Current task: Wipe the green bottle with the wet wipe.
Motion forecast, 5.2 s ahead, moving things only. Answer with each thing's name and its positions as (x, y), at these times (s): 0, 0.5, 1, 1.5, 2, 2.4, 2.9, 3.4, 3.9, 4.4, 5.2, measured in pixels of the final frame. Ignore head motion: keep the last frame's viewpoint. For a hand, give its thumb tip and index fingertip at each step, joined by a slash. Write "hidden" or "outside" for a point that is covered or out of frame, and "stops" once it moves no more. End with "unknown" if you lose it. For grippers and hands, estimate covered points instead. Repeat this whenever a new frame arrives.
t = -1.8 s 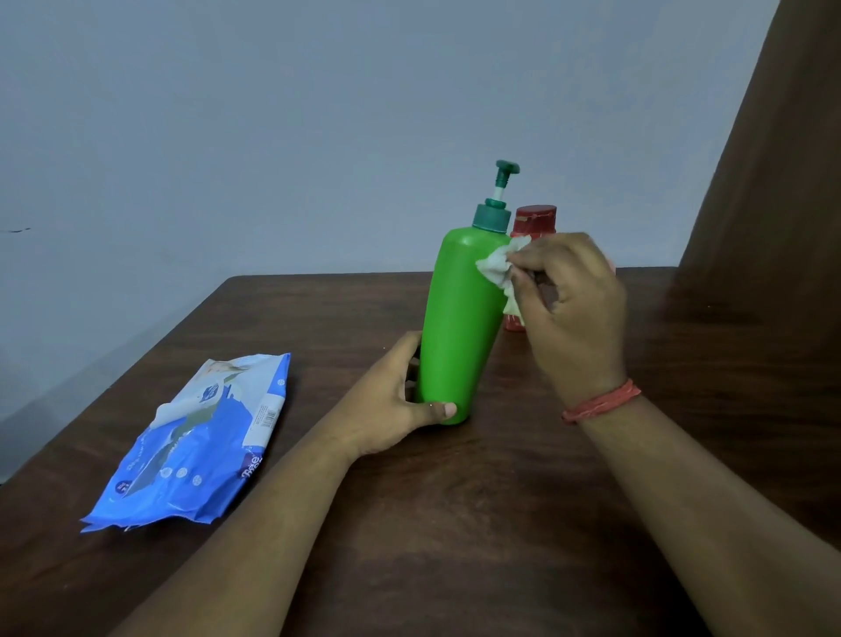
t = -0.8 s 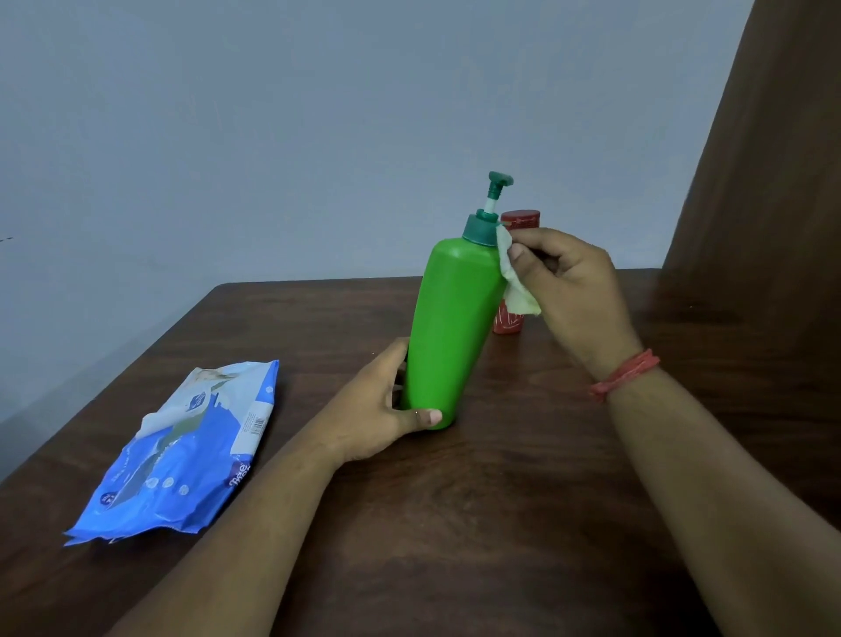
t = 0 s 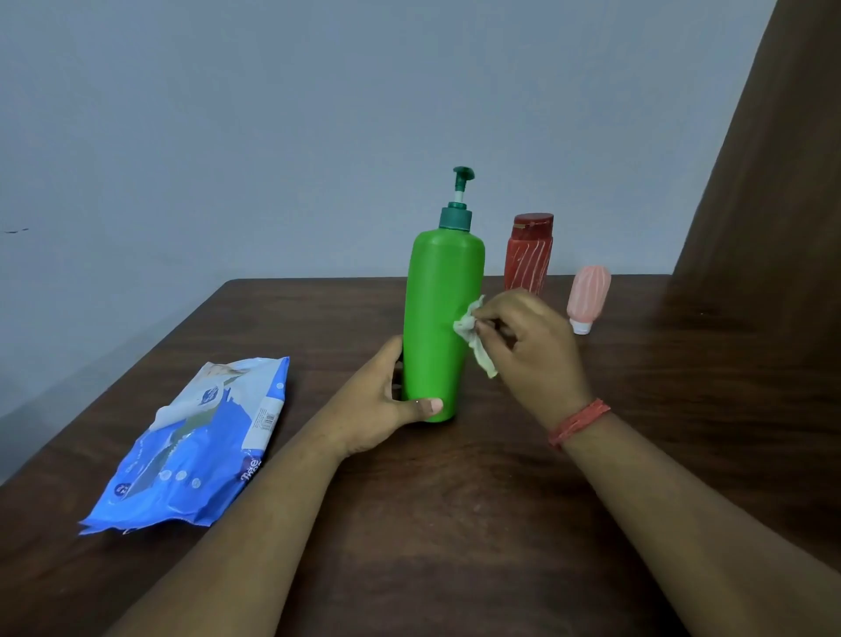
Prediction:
green pump bottle: (440, 313) (474, 318) (470, 328) (469, 296) (477, 296) (464, 317) (424, 299) (420, 292) (373, 273) (353, 291) (358, 289)
white wet wipe: (473, 332) (473, 257) (462, 282) (410, 361) (422, 360) (469, 303) (448, 346) (459, 346) (447, 359) (438, 364) (436, 368)
left hand: (441, 404)/(432, 338) (454, 411)/(443, 349) (455, 409)/(445, 346) (447, 410)/(429, 339) (453, 408)/(421, 340) (453, 408)/(424, 349) (435, 389)/(415, 348) (432, 382)/(419, 344) (411, 345)/(395, 327) (415, 328)/(406, 314) (413, 332)/(403, 312)
right hand: (484, 322)/(480, 322) (504, 247)/(500, 240) (483, 283)/(477, 278) (426, 360)/(426, 366) (445, 360)/(438, 353) (489, 311)/(481, 304) (457, 345)/(454, 342) (458, 340)/(457, 334) (445, 344)/(449, 338) (438, 344)/(441, 338) (436, 347)/(441, 341)

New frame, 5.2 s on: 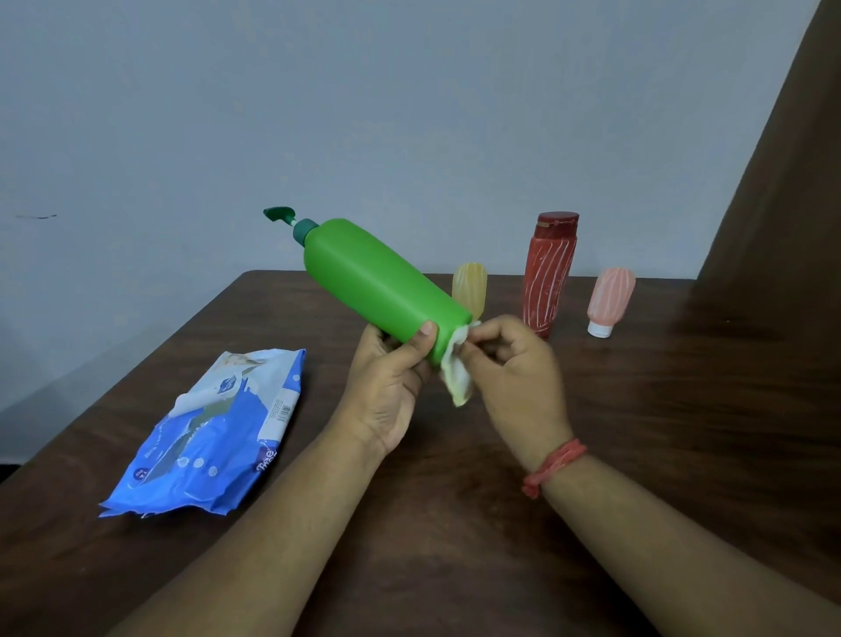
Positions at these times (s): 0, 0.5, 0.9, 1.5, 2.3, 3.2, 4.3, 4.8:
green pump bottle: (378, 282) (365, 285) (363, 290) (412, 293) (409, 317) (416, 325) (436, 333) (434, 333)
white wet wipe: (455, 365) (430, 366) (427, 362) (483, 373) (449, 402) (454, 355) (453, 307) (445, 273)
left hand: (433, 327)/(422, 308) (423, 327)/(415, 311) (433, 325)/(418, 304) (450, 385)/(432, 323) (456, 325)/(403, 289) (415, 317)/(408, 298) (430, 326)/(430, 302) (430, 326)/(429, 306)
right hand: (455, 344)/(461, 337) (436, 351)/(440, 350) (441, 347)/(441, 356) (476, 352)/(472, 344) (440, 378)/(443, 371) (458, 333)/(459, 330) (476, 304)/(470, 294) (478, 279)/(465, 258)

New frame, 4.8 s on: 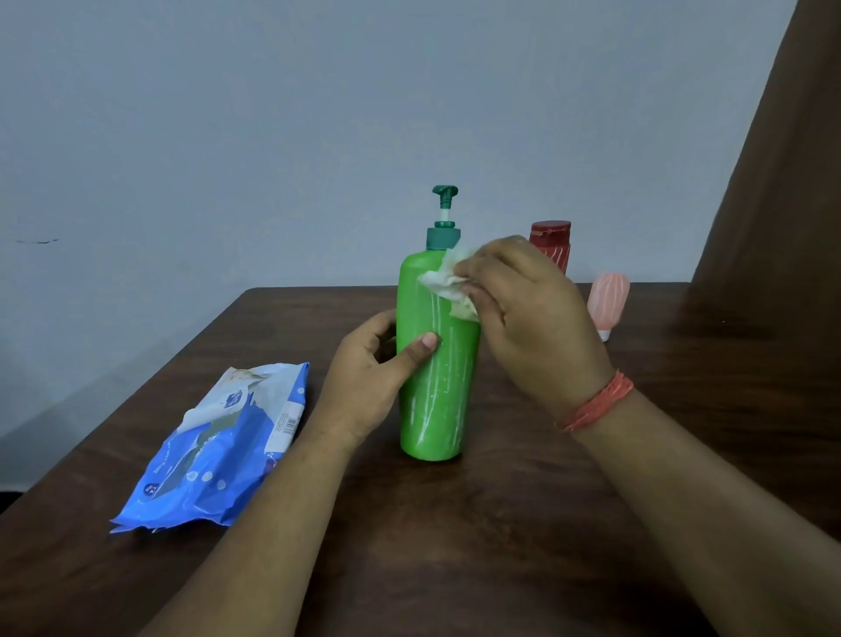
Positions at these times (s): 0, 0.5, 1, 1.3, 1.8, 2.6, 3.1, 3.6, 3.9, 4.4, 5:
green pump bottle: (438, 341) (439, 341) (451, 346) (457, 347) (463, 346) (464, 344) (457, 340) (447, 337) (427, 333) (420, 333) (399, 336)
white wet wipe: (447, 282) (437, 285) (456, 286) (450, 279) (442, 278) (470, 270) (507, 273) (453, 303) (442, 332) (445, 357) (436, 390)
left hand: (433, 335)/(432, 315) (436, 336)/(434, 315) (454, 342)/(447, 317) (467, 343)/(459, 316) (472, 347)/(460, 320) (470, 345)/(459, 321) (452, 338)/(446, 310) (446, 333)/(438, 313) (424, 327)/(419, 315) (415, 324)/(411, 318) (392, 325)/(390, 323)
right hand: (479, 287)/(466, 267) (468, 291)/(461, 274) (487, 284)/(479, 274) (482, 279)/(476, 267) (476, 285)/(468, 265) (499, 266)/(487, 247) (521, 260)/(500, 246) (480, 304)/(476, 296) (461, 333)/(459, 328) (455, 356)/(454, 353) (445, 388)/(443, 384)

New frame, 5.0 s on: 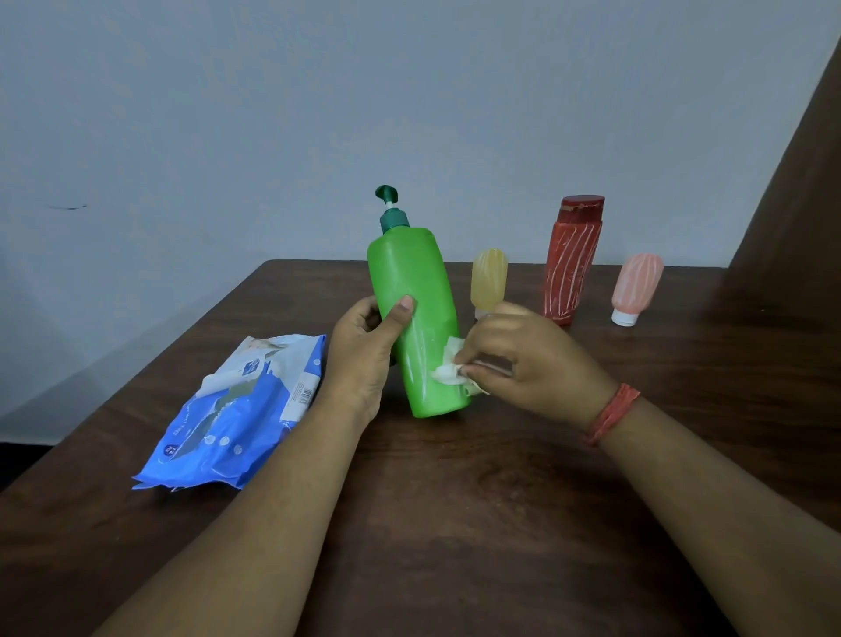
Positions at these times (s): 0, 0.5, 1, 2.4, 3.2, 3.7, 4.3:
white wet wipe: (452, 368) (449, 370) (441, 387) (421, 405) (406, 387) (414, 376) (423, 348)
right hand: (462, 366)/(459, 362) (462, 368)/(457, 366) (451, 387)/(447, 384) (432, 396)/(436, 396) (421, 383)/(431, 386) (434, 369)/(432, 365) (441, 346)/(436, 339)

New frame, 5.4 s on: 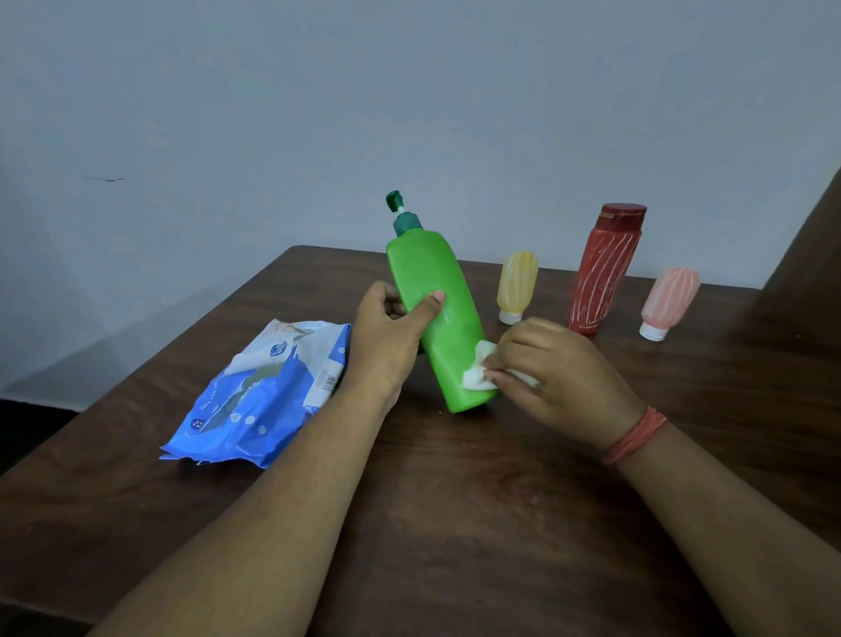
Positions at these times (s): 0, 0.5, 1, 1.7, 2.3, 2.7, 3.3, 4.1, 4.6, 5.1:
green pump bottle: (440, 309) (463, 310) (474, 312) (496, 316) (504, 314) (512, 314) (517, 315) (513, 310) (493, 302) (519, 314)
white wet wipe: (481, 369) (477, 329) (482, 328) (507, 299) (497, 304) (496, 307) (513, 282) (485, 315) (490, 330) (584, 249)
left hand: (439, 293)/(417, 298) (464, 300)/(442, 299) (467, 324)/(463, 300) (492, 387)/(480, 331) (498, 382)/(486, 330) (505, 378)/(496, 325) (511, 379)/(498, 328) (503, 376)/(490, 322) (486, 368)/(477, 327) (499, 386)/(498, 324)
right hand: (489, 366)/(488, 366) (491, 328)/(492, 328) (500, 324)/(498, 323) (531, 294)/(531, 295) (530, 301)/(515, 289) (518, 310)/(508, 294) (543, 281)/(534, 261) (520, 311)/(504, 294) (513, 326)/(508, 321) (602, 241)/(597, 234)

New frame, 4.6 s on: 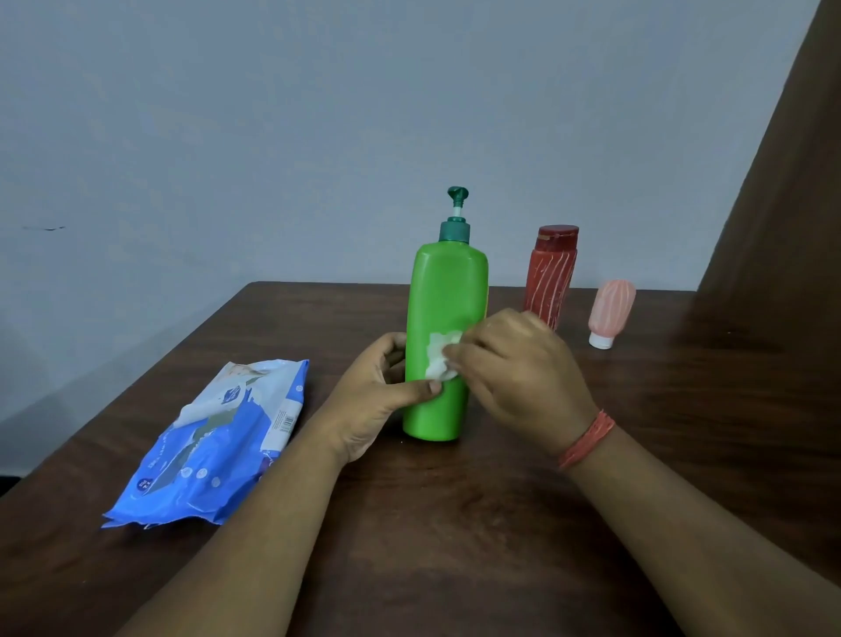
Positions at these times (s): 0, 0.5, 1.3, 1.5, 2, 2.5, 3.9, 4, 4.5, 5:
green pump bottle: (443, 328) (468, 338) (467, 339) (460, 336) (443, 328) (419, 330) (390, 332) (393, 331) (379, 308) (457, 329)
white wet wipe: (442, 356) (517, 274) (520, 276) (475, 311) (434, 364) (423, 395) (441, 345) (421, 375) (462, 357) (525, 280)
left hand: (442, 394)/(431, 353) (455, 410)/(450, 349) (454, 407)/(451, 347) (453, 399)/(446, 351) (449, 387)/(437, 352) (418, 348)/(418, 345) (383, 326)/(395, 331) (384, 325)/(395, 332) (380, 318)/(382, 325) (448, 365)/(442, 331)
right hand: (462, 351)/(457, 345) (532, 266)/(528, 260) (530, 268)/(516, 261) (493, 314)/(489, 313) (448, 366)/(440, 361) (435, 393)/(431, 388) (451, 347)/(451, 351) (431, 372)/(434, 377) (468, 344)/(467, 347) (532, 262)/(530, 254)

